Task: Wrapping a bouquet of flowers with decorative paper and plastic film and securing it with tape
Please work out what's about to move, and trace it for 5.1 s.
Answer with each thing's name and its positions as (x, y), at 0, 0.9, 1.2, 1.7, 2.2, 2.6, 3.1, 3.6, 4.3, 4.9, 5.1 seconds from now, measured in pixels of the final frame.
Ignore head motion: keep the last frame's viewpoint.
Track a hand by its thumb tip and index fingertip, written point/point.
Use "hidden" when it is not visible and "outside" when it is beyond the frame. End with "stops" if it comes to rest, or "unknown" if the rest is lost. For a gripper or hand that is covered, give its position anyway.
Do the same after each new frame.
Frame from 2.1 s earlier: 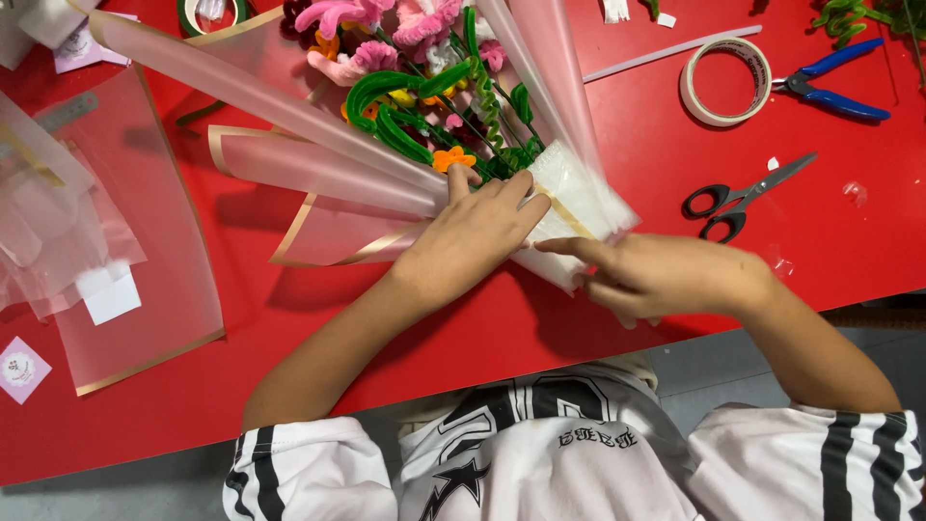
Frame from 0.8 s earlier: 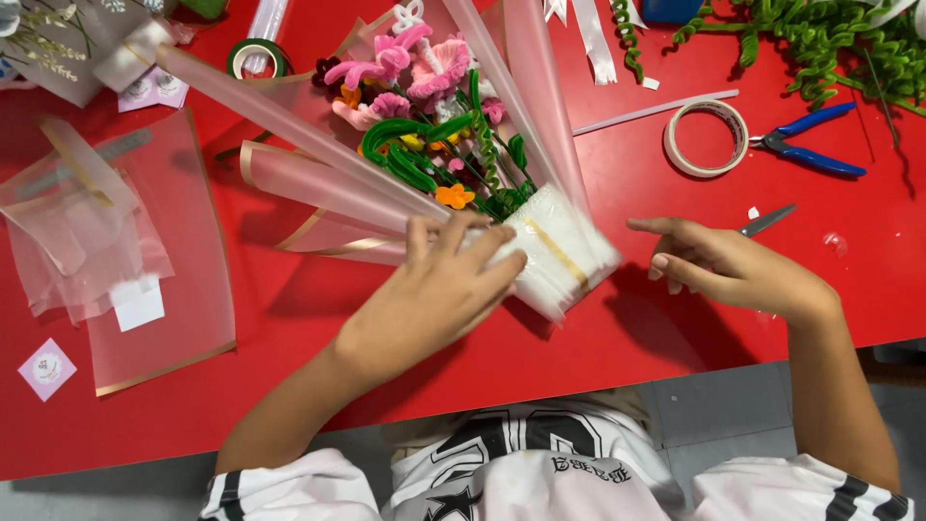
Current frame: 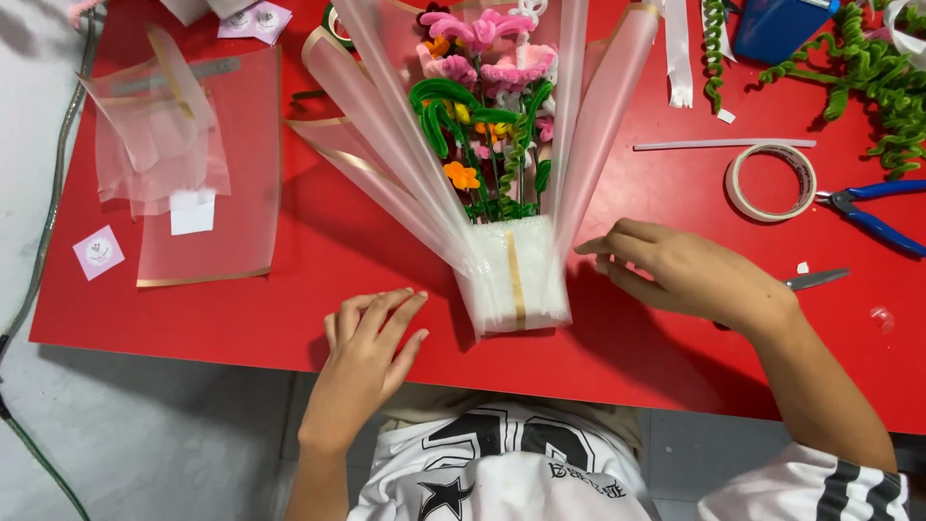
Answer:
wrapped pipe-cleaner flower bouquet: (486, 152) (488, 150) (485, 148) (484, 147) (484, 147) (484, 149) (485, 147) (484, 147) (503, 118) (500, 127) (500, 127)
large translucent gold-edged wrapping sheet: (214, 174) (214, 174) (214, 174) (214, 174) (214, 174) (214, 174) (214, 174) (214, 174) (214, 174) (214, 174) (263, 210)
small folded translucent wrapping scraps: (156, 130) (156, 130) (156, 130) (156, 130) (156, 130) (156, 130) (156, 130) (156, 130) (156, 130) (156, 130) (200, 187)
left hand: (423, 338)/(422, 299) (469, 337)/(522, 320) (465, 333)/(521, 319) (467, 329)/(521, 315) (465, 329)/(520, 314) (478, 331)/(519, 314) (484, 325)/(512, 301) (480, 324)/(501, 295) (447, 329)/(451, 297) (324, 326)/(311, 292) (351, 336)/(331, 294)
right hand: (606, 269)/(583, 252) (509, 230)/(511, 233) (523, 230)/(499, 221) (514, 230)/(507, 219) (515, 224)/(514, 230) (508, 228)/(513, 228) (511, 230)/(518, 222) (512, 224)/(518, 219) (526, 234)/(513, 219) (582, 397)/(570, 374) (564, 413)/(552, 398)

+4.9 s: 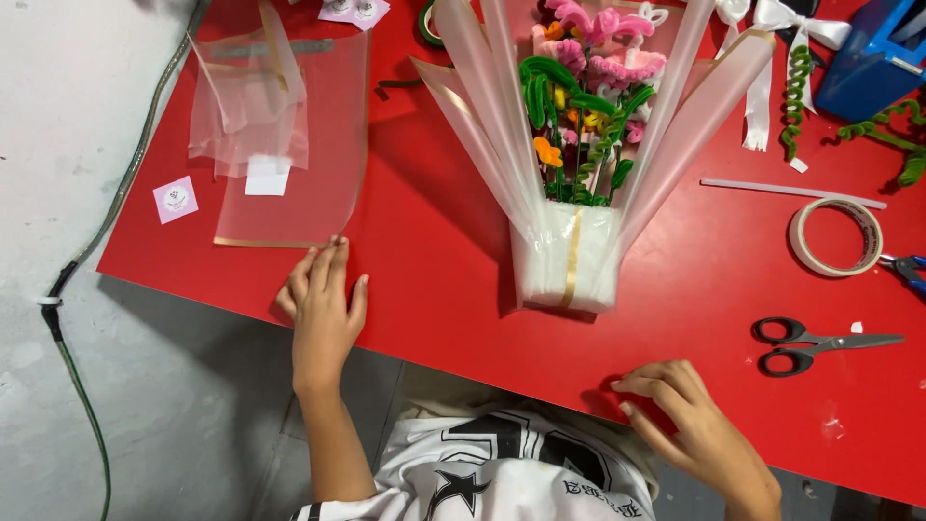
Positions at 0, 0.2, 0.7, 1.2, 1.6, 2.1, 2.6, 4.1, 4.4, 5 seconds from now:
wrapped pipe-cleaner flower bouquet: (582, 133) (582, 133) (582, 133) (582, 133) (582, 133) (582, 133) (585, 137) (533, 132) stops
large translucent gold-edged wrapping sheet: (297, 145) (335, 180) (365, 198) (390, 231) (431, 298) (837, 479) (873, 519) outside (896, 232) outside
small folded translucent wrapping scraps: (249, 98) (277, 150) (281, 164) stops
left hand: (382, 297)/(375, 262) (407, 310)/(396, 266) (332, 237)/(339, 207) (343, 236)/(353, 213) (334, 230)/(344, 205) (383, 227)/(378, 171) (589, 297)/(599, 280) (603, 392)/(644, 359) (627, 438)/(667, 413) (611, 422)/(648, 393)
right hand: (627, 408)/(617, 383) (609, 420)/(597, 403) (487, 424)/(475, 385) (400, 395)/(383, 341) (500, 409)/(489, 402) outside outside outside outside outside

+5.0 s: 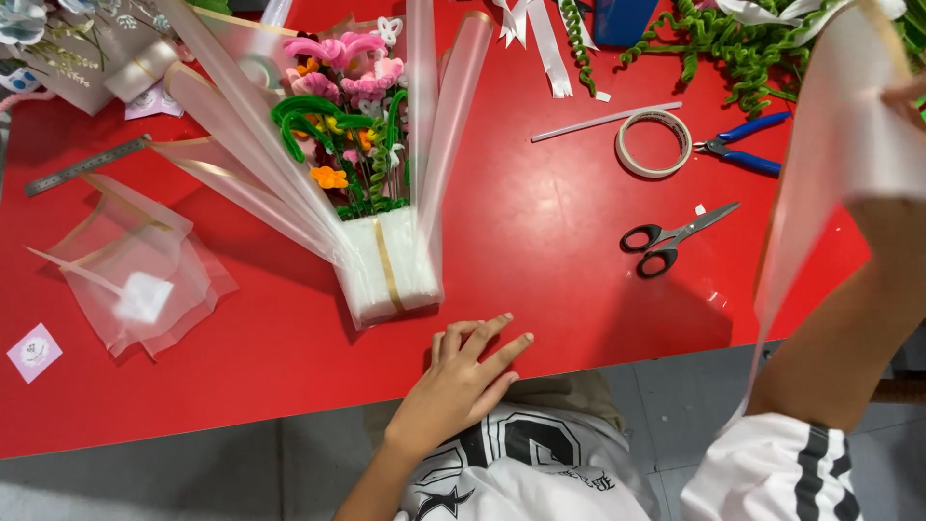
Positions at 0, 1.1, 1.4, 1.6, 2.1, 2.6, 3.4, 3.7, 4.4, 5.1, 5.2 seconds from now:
large translucent gold-edged wrapping sheet: (832, 166) (564, 207) (548, 213) (551, 230) (543, 230) (543, 230) (509, 246) (516, 243) (521, 243) (543, 249) (532, 251)
white tape roll: (654, 143) (654, 143) (654, 143) (654, 143) (698, 125) (718, 131) stops
translucent hot glue stick: (606, 119) (606, 119) (606, 119) (606, 119) (634, 123) (676, 143) stops
left hand: (513, 376)/(530, 336) (518, 385)/(532, 350) (538, 356)/(545, 320) (513, 362)/(520, 329) (502, 361)/(509, 330) (509, 362)/(514, 330) (522, 363)/(536, 325) (499, 356)/(502, 327) (520, 362)/(527, 335) (522, 359)/(528, 332) (522, 357)/(529, 328)
right hand: (842, 151)/(884, 99) (556, 162)/(542, 116) (574, 248)/(560, 212) (602, 194)/(595, 173) (639, 133)/(621, 121) (658, 194)/(655, 169) (577, 378)/(583, 319) (557, 371)/(567, 317) (558, 348)/(542, 330) (614, 309)/(674, 259) (610, 307)/(654, 259)

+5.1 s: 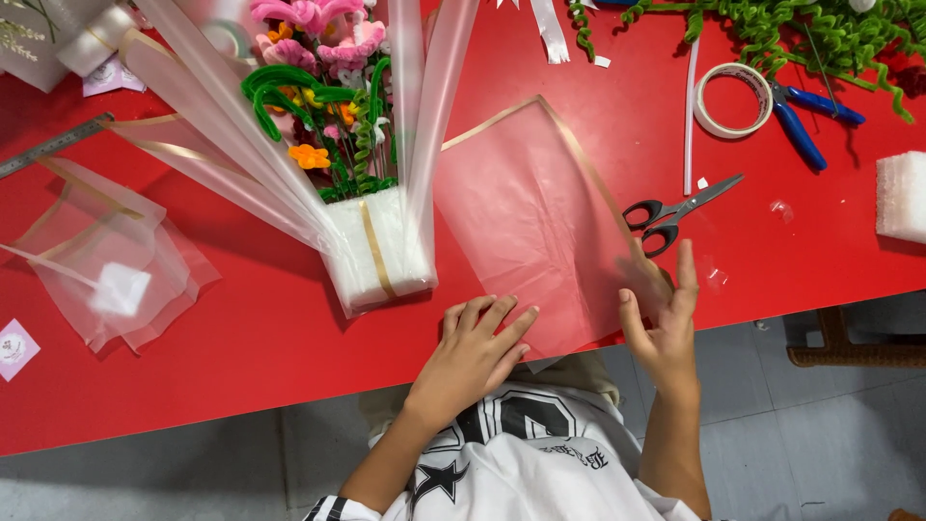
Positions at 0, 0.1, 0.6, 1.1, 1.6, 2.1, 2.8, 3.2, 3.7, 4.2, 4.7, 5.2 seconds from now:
large translucent gold-edged wrapping sheet: (547, 232) (535, 235) (535, 233) (518, 226) (517, 218) (515, 218) (512, 217) (507, 221) (509, 215) (501, 189) (468, 179) (461, 179)
left hand: (525, 347)/(531, 318) (525, 345)/(533, 314) (528, 345)/(536, 315) (531, 343)/(543, 312) (507, 323)/(519, 288) (503, 332)/(512, 304) (495, 332)/(504, 314) (494, 333)/(504, 316) (494, 324)/(502, 299) (455, 349)/(466, 309) (304, 310)/(323, 287) (321, 299)/(340, 278)
right hand: (621, 293)/(687, 242) (617, 291)/(666, 243) (615, 298)/(618, 259) (566, 314)/(545, 288) (527, 335)/(521, 281) (521, 327)/(510, 289) (519, 327)/(511, 293) (527, 290)/(512, 263) (523, 284)/(501, 257) (506, 244)/(482, 222) (457, 244)/(438, 214) (437, 247)/(428, 213)

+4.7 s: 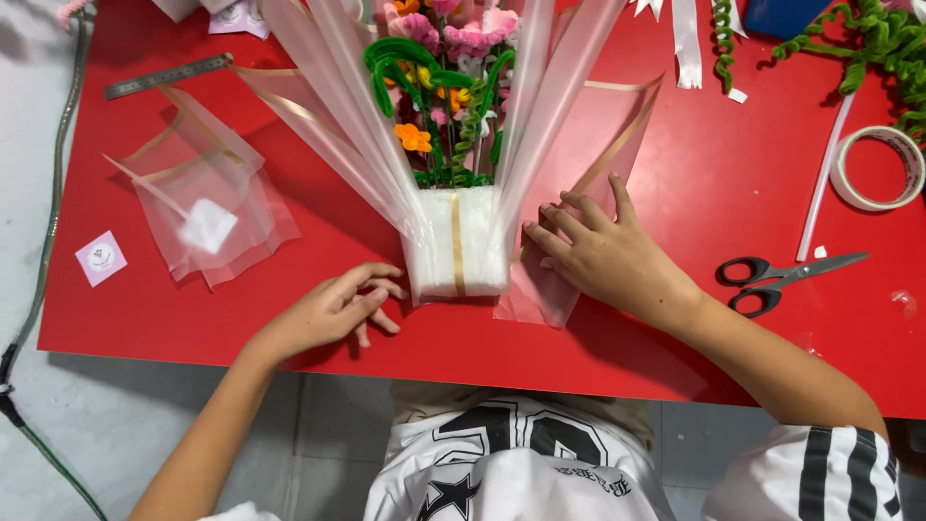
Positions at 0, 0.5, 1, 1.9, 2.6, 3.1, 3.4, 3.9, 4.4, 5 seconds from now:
wrapped pipe-cleaner flower bouquet: (447, 116) (446, 113) (446, 104) (451, 101) (459, 110) (478, 113) (477, 116) (482, 116) (486, 118) (480, 127)
large translucent gold-edged wrapping sheet: (572, 195) (564, 194) (563, 190) (570, 187) (585, 175) (591, 173) (591, 173) (590, 170) stops
left hand: (382, 292)/(401, 272) (396, 282)/(414, 264) (411, 278)/(438, 260) (471, 262)/(472, 257) (467, 298)/(474, 276) (463, 289)/(475, 273) (461, 287)/(476, 274) (460, 277)/(455, 239) (461, 319)/(461, 286) (447, 336)/(472, 313)
right hand: (544, 260)/(533, 225) (524, 258)/(523, 221) (537, 256)/(532, 220) (543, 255)/(544, 228) (553, 254)/(560, 228) (551, 250)/(554, 230) (564, 247)/(559, 236) (555, 255)/(557, 241) (551, 261)/(564, 239) (545, 263)/(555, 240)

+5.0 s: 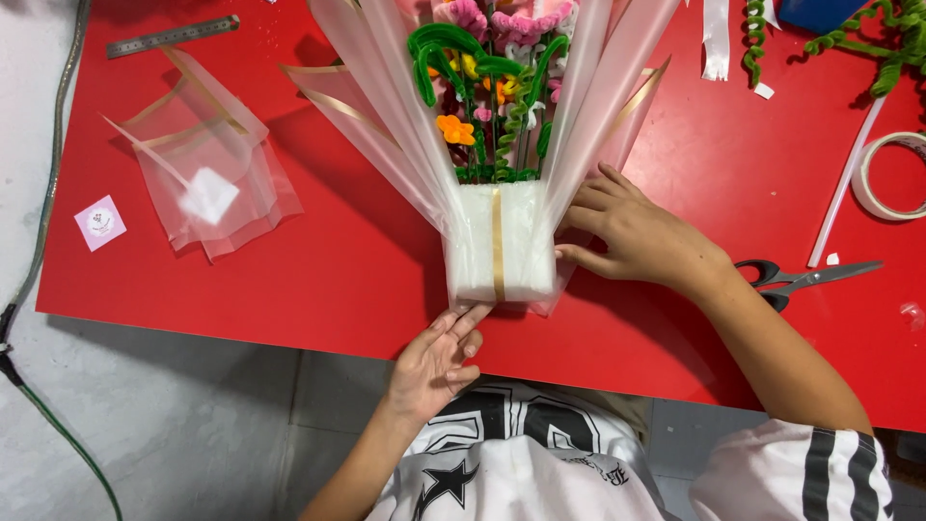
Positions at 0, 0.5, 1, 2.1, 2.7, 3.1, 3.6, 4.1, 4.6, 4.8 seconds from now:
large translucent gold-edged wrapping sheet: (596, 162) (597, 160) (596, 165) (599, 175) (590, 196) (584, 196) (587, 195) (604, 185) (613, 186) (611, 186)
left hand: (445, 324)/(472, 301) (454, 334)/(488, 306) (507, 312)/(529, 279) (496, 287)/(504, 254) (490, 282)/(504, 264) (489, 285)/(503, 267) (502, 304)/(514, 259) (503, 303)/(522, 252) stops
right hand: (550, 256)/(562, 233) (557, 250)/(549, 220) (566, 251)/(552, 222) (596, 242)/(597, 217) (602, 263)/(584, 263) (567, 267)/(565, 273) (568, 254)/(569, 278) (580, 276)/(578, 294) (609, 289)/(567, 269) (613, 289)/(565, 269)

